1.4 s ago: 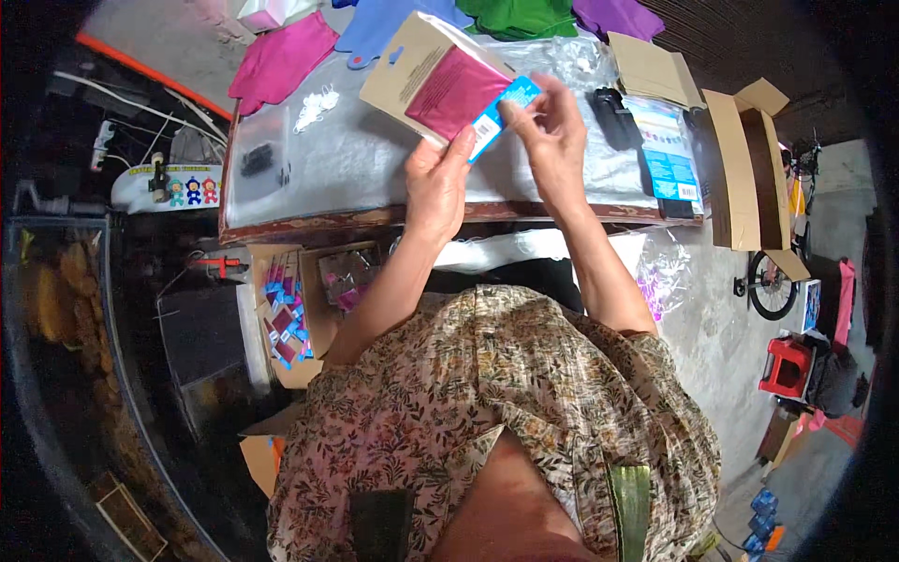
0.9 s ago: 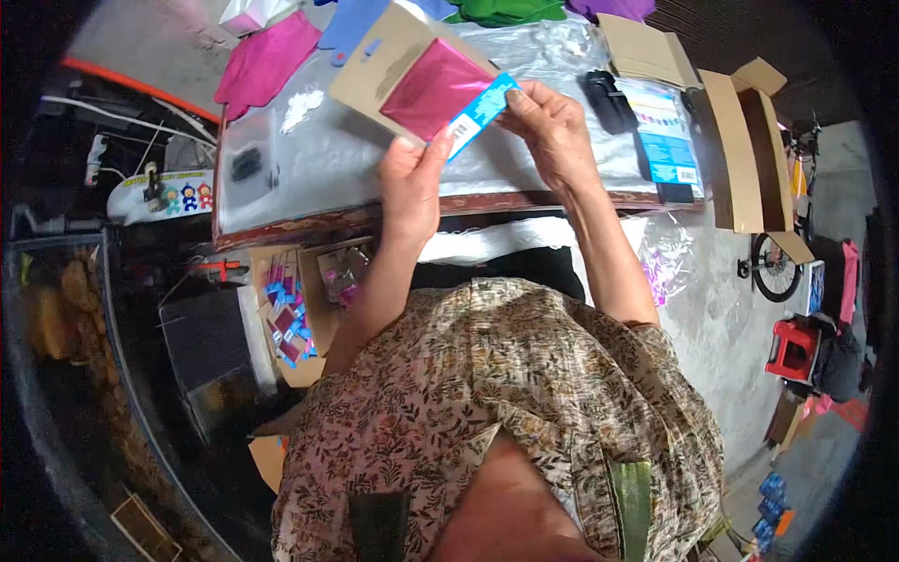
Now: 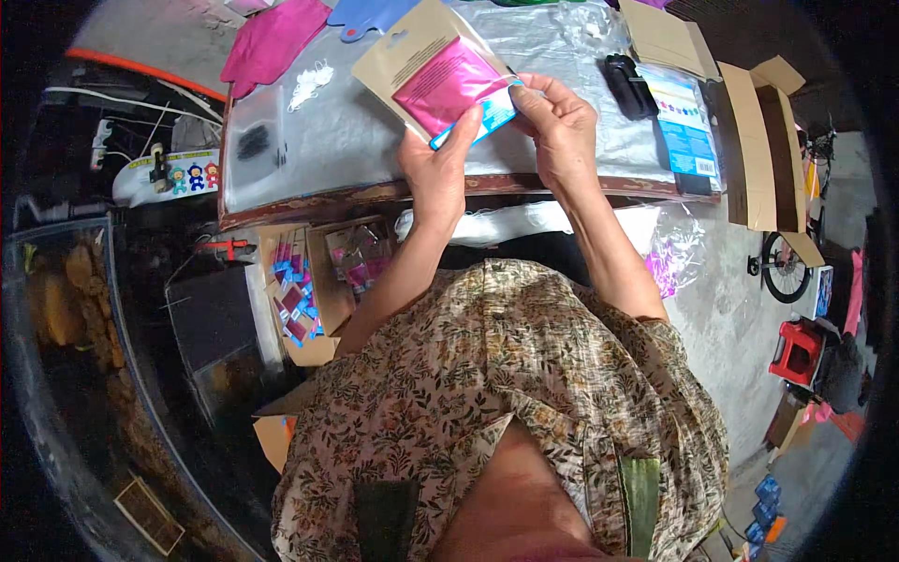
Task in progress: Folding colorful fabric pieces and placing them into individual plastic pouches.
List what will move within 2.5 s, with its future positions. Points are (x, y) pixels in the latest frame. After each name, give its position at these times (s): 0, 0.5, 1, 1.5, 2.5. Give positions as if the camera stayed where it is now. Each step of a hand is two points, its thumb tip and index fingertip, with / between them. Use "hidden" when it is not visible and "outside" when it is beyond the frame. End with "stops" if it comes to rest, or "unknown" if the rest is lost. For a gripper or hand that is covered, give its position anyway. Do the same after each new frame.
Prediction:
clear pouch with pink fabric and cardboard backing: (440, 77) (445, 81) (432, 87) (433, 91) (460, 85)
left hand: (476, 111)/(457, 90) (491, 116)/(465, 97) (475, 120)/(449, 101) (478, 122)/(454, 106) (474, 137)/(474, 120)
right hand: (514, 91)/(512, 79) (502, 103)/(509, 90) (518, 110)/(512, 102) (511, 105)/(512, 100) (542, 104)/(539, 105)

